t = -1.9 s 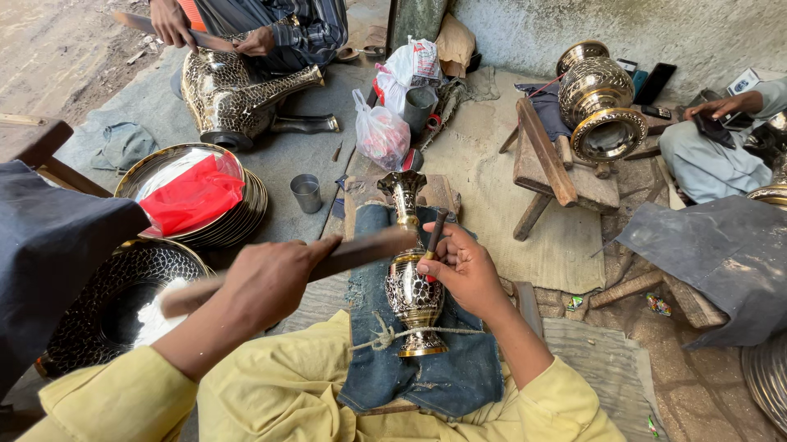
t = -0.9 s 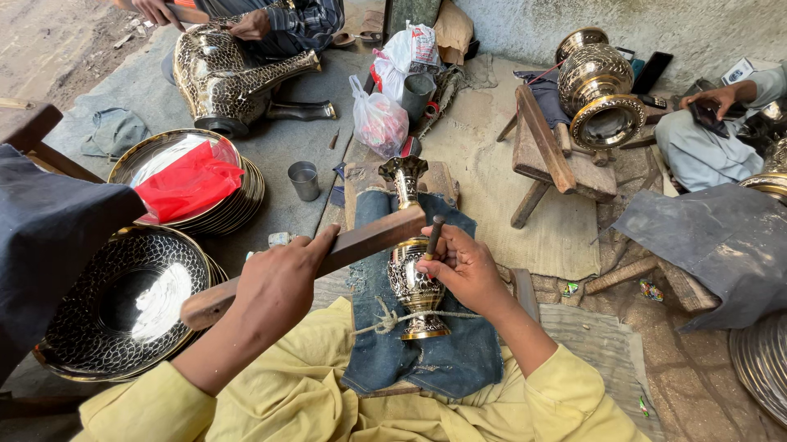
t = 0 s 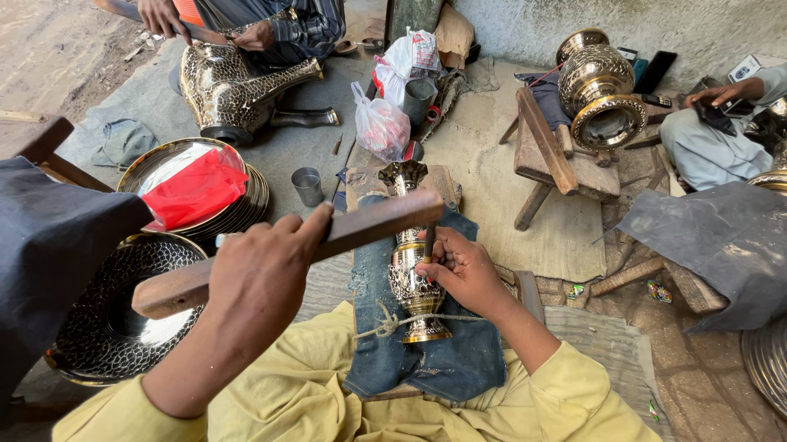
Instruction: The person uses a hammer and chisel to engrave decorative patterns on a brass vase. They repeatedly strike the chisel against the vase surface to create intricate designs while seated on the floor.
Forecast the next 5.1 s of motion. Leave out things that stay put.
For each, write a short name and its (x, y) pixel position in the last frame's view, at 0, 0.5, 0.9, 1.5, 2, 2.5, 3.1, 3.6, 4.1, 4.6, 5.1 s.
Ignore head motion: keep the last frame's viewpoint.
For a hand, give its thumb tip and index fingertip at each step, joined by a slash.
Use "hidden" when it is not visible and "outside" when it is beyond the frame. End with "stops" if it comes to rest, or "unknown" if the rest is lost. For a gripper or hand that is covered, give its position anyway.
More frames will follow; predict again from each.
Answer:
wooden mallet stick: (293, 249) (328, 233) (327, 237) (326, 244) (287, 275) (316, 265) (291, 272) (311, 234) (307, 244) (313, 239) (316, 242)
small metal chisel: (429, 247) (427, 247) (426, 249) (425, 250) (426, 244) (430, 240) (416, 236) stops
left hand: (299, 248)/(325, 198) (299, 266)/(325, 203) (306, 273)/(325, 211) (307, 281)/(321, 217) (298, 277)/(318, 228) (304, 284)/(323, 232) (297, 272)/(313, 229) (304, 253)/(318, 200) (300, 255)/(315, 205) (307, 258)/(315, 208) (299, 267)/(316, 217)
right hand: (419, 269)/(418, 237) (418, 271)/(416, 240) (420, 271)/(416, 242) (422, 272)/(415, 245) (420, 268)/(414, 238) (421, 260)/(419, 228) (412, 258)/(409, 225) (412, 257)/(411, 226) (412, 257)/(408, 228) (413, 257)/(409, 226) (413, 257)/(408, 221)

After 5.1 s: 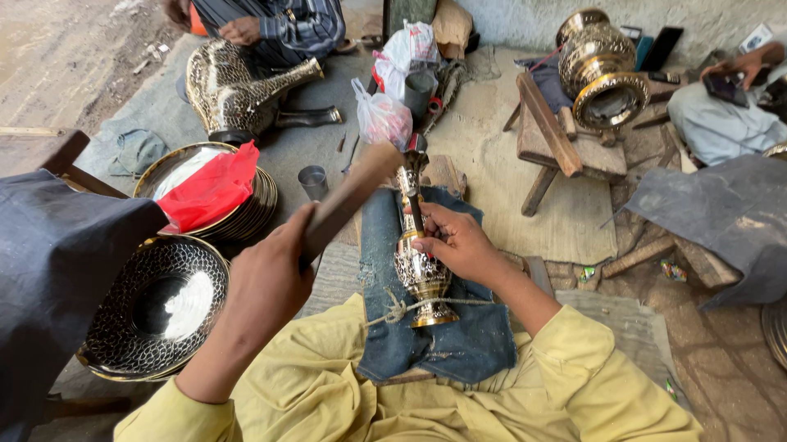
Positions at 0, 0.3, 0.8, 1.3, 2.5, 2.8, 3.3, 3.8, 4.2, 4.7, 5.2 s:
wooden mallet stick: (317, 231) (298, 242) (313, 249) (359, 236) (350, 215) (405, 214) (353, 216) (403, 216) (404, 215) (369, 227) (415, 225)
small metal chisel: (418, 221) (419, 224) (433, 219) (468, 253) (459, 257) (453, 257) (452, 254) stops
left hand: (303, 256)/(317, 207) (295, 261)/(313, 205) (308, 272)/(322, 223) (335, 258)/(363, 206) (387, 223)/(424, 171) (365, 229)/(412, 173) (370, 226)/(413, 170) (372, 227)/(416, 173) (372, 224)/(411, 175) (376, 228)/(406, 177) (403, 228)/(435, 182)
right hand: (413, 244)/(407, 209) (413, 246)/(406, 210) (420, 248)/(422, 215) (438, 262)/(463, 244) (437, 259)/(457, 254) (436, 260)/(454, 248) (434, 260)/(447, 251) (433, 259)/(447, 254) (433, 259)/(448, 252) (431, 254)/(444, 250) (435, 253)/(453, 246)

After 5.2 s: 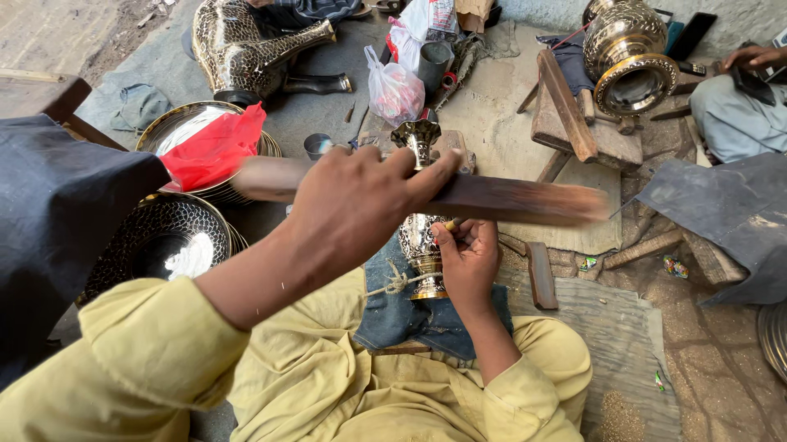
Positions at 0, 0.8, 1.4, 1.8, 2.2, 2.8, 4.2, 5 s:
wooden mallet stick: (418, 192) (345, 152) (406, 150) (411, 147) (414, 146) (409, 152) (327, 294) (268, 241)
small metal chisel: (453, 225) (477, 217) (481, 216) (480, 213) (481, 211) (475, 213) (446, 189) (392, 199)
left hand: (405, 194)/(442, 148) (389, 171)/(403, 142) (448, 170)/(468, 126) (452, 163)/(468, 124) (453, 156)/(462, 129) (444, 164)/(454, 138) (341, 314)/(333, 259) (306, 262)/(277, 228)
right hand: (436, 226)/(455, 220) (448, 222)/(473, 206) (451, 222)/(471, 208) (454, 219)/(475, 202) (456, 216)/(476, 199) (454, 215)/(472, 200) (436, 213)/(432, 189) (405, 224)/(386, 203)

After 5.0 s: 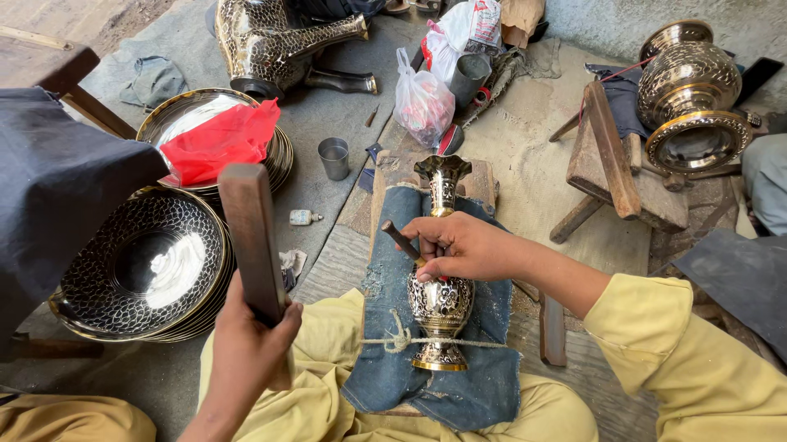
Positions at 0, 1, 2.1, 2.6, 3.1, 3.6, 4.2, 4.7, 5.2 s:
wooden mallet stick: (261, 280) (287, 282) (306, 329) (313, 323) (303, 286) (309, 219) (311, 227) (327, 219) (314, 236)
small metal chisel: (407, 248) (406, 251) (394, 263) (403, 252) (450, 237) (451, 229) (449, 229) (447, 235) (446, 236)
left hand: (300, 307)/(273, 265) (300, 316)/(274, 248) (324, 349)/(296, 291) (315, 362)/(300, 299) (299, 289)/(338, 244) (303, 225)/(346, 177) (311, 235)/(347, 179) (310, 252)/(327, 181) (308, 258)/(337, 192)
right hand: (417, 280)/(400, 251) (423, 280)/(394, 248) (419, 287)/(388, 266) (420, 279)/(399, 247) (443, 266)/(440, 222) (442, 260)/(443, 220) (443, 260)/(441, 219) (441, 264)/(437, 225) (443, 266)/(434, 229)

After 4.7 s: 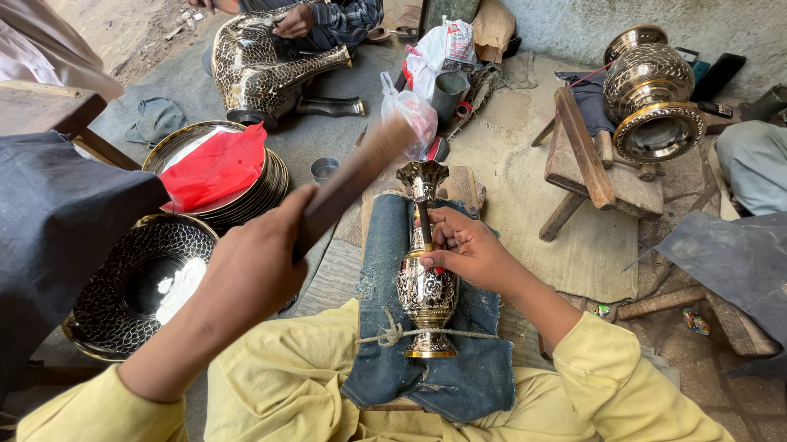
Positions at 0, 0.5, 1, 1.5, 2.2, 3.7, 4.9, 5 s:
wooden mallet stick: (307, 223) (296, 239) (308, 240) (301, 267) (300, 271) (352, 191) (294, 258) (266, 282)
small metal chisel: (427, 233) (425, 235) (419, 233) (410, 238) (458, 233) (456, 232) (441, 233) (436, 234)
left hand: (294, 255)/(305, 189) (292, 260)/(315, 197) (295, 271)/(302, 208) (298, 291)/(300, 234) (306, 268)/(335, 237) (339, 205)/(362, 167) (301, 264)/(331, 223) (291, 277)/(312, 257)
right hand: (423, 261)/(416, 225) (424, 263)/(413, 229) (422, 264)/(407, 230) (418, 268)/(398, 234) (442, 259)/(451, 225) (441, 257)/(447, 223) (435, 263)/(430, 228) (433, 265)/(425, 227)

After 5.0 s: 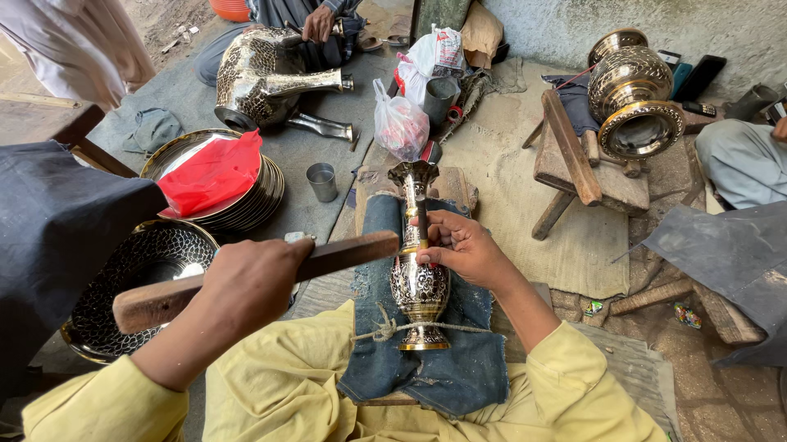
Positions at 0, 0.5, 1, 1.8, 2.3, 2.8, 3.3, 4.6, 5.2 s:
wooden mallet stick: (258, 276) (299, 248) (298, 245) (340, 189) (379, 183) (330, 200) (358, 190) (318, 203) (391, 267)
small metal chisel: (423, 230) (418, 228) (464, 237) (463, 235) (462, 233) (458, 236) (456, 234) (445, 230) (480, 219)
left hand: (282, 271)/(303, 253) (291, 251)/(318, 206) (332, 240)/(336, 237) (378, 191)/(392, 187) (381, 190)/(397, 171) (366, 194)/(371, 191) (352, 197)/(380, 169) (339, 202)/(354, 186) (412, 285)/(401, 250)
right hand: (420, 259)/(413, 223) (420, 259)/(412, 224) (443, 259)/(460, 224) (443, 255)/(458, 222) (444, 256)/(455, 224) (443, 257)/(452, 223) (442, 259)/(449, 225) (433, 257)/(436, 227) (460, 224)/(475, 214)

